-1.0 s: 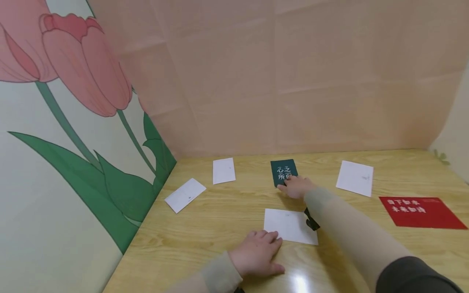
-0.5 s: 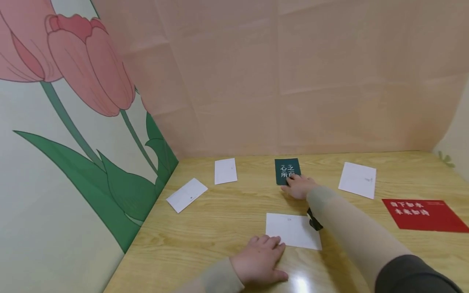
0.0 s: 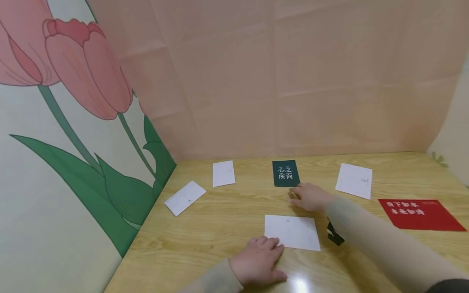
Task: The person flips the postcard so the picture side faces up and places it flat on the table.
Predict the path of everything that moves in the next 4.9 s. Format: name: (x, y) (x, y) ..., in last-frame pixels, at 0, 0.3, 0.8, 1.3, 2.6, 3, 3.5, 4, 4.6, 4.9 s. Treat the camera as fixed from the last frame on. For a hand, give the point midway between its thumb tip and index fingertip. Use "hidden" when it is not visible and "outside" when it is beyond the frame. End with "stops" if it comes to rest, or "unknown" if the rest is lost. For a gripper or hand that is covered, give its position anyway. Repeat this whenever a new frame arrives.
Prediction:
blue-bordered postcard with white back: (291, 232) (291, 232) (291, 232) (291, 232) (292, 232) (291, 231) (291, 231) (291, 230) (290, 224) (290, 220)
left hand: (296, 262) (297, 262) (297, 263) (292, 255) (282, 226) (282, 225) (283, 226) (280, 219) (280, 211) (279, 209)
right hand: (298, 198) (306, 211) (312, 226) (313, 228) (313, 227) (313, 227) (313, 227) (314, 220) (316, 214) (317, 211)

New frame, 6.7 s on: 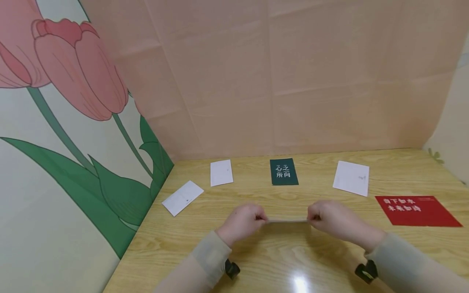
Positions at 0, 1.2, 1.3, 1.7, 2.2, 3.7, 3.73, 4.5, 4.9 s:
blue-bordered postcard with white back: (287, 221) (287, 228) (287, 229) (286, 231) (286, 232) (284, 234) (284, 234) (277, 235) (273, 234)
left hand: (276, 223) (280, 240) (281, 241) (281, 246) (281, 248) (275, 234) (275, 234) (279, 234) (279, 238)
right hand: (317, 224) (319, 240) (318, 241) (317, 244) (317, 247) (312, 252) (312, 253) (301, 271) (295, 272)

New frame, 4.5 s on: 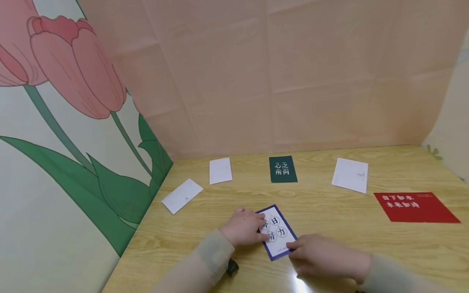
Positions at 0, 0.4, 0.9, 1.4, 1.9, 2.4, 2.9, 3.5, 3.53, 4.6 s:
blue-bordered postcard with white back: (276, 232) (273, 231) (270, 229) (271, 229) (270, 227) (268, 224) (267, 222) (258, 206) (257, 205) (254, 183)
red postcard with small text and white back: (350, 175) (350, 175) (350, 175) (350, 175) (350, 175) (350, 175) (349, 177) (348, 181) (348, 181) (348, 186)
right hand: (300, 268) (294, 269) (294, 261) (319, 216) (337, 194) (339, 191) (339, 196) (338, 202) (338, 202) (338, 208)

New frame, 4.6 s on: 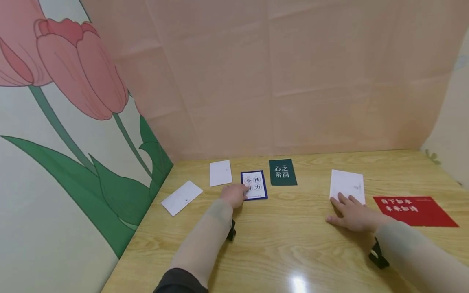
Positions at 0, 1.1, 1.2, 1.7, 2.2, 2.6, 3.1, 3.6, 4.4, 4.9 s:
red postcard with small text and white back: (347, 188) (334, 204) (330, 206) (310, 217) (309, 217) (302, 215) (291, 216) (285, 227) stops
left hand: (257, 193) (270, 189) (276, 193) (300, 213) (298, 217) (288, 223) (280, 234) (276, 245) (279, 229) (277, 224)
right hand: (337, 211) (336, 240) (335, 242) (324, 254) (322, 253) (326, 246) (321, 238) (317, 247) (310, 232) (308, 225)

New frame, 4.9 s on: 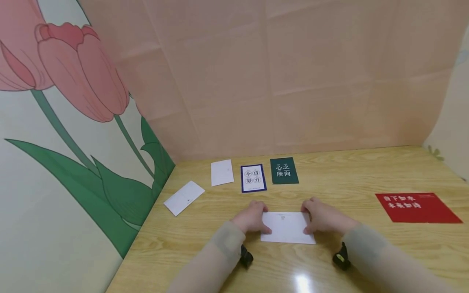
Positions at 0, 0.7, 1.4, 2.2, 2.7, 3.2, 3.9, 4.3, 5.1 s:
red postcard with small text and white back: (287, 227) (287, 228) (288, 228) (287, 226) (287, 225) (286, 220) (287, 212) stops
left hand: (279, 223) (279, 223) (279, 223) (276, 216) (276, 214) (276, 208) (277, 201) (276, 202) (276, 209)
right hand: (310, 223) (311, 223) (310, 223) (309, 215) (310, 213) (311, 208) (312, 202) (314, 204) (316, 211)

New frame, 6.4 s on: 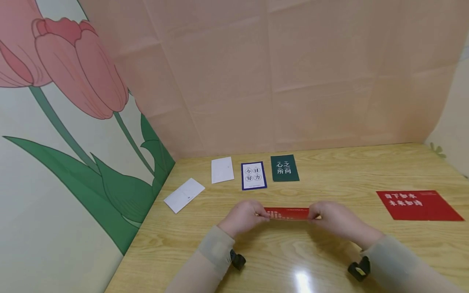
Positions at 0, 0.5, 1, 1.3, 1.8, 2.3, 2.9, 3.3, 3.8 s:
left hand: (279, 221) (280, 228) (280, 231) (281, 233) (281, 235) (280, 236) (280, 235) (283, 233) (267, 214)
right hand: (318, 223) (317, 230) (317, 232) (317, 234) (317, 237) (314, 238) (298, 243) (294, 245) unknown

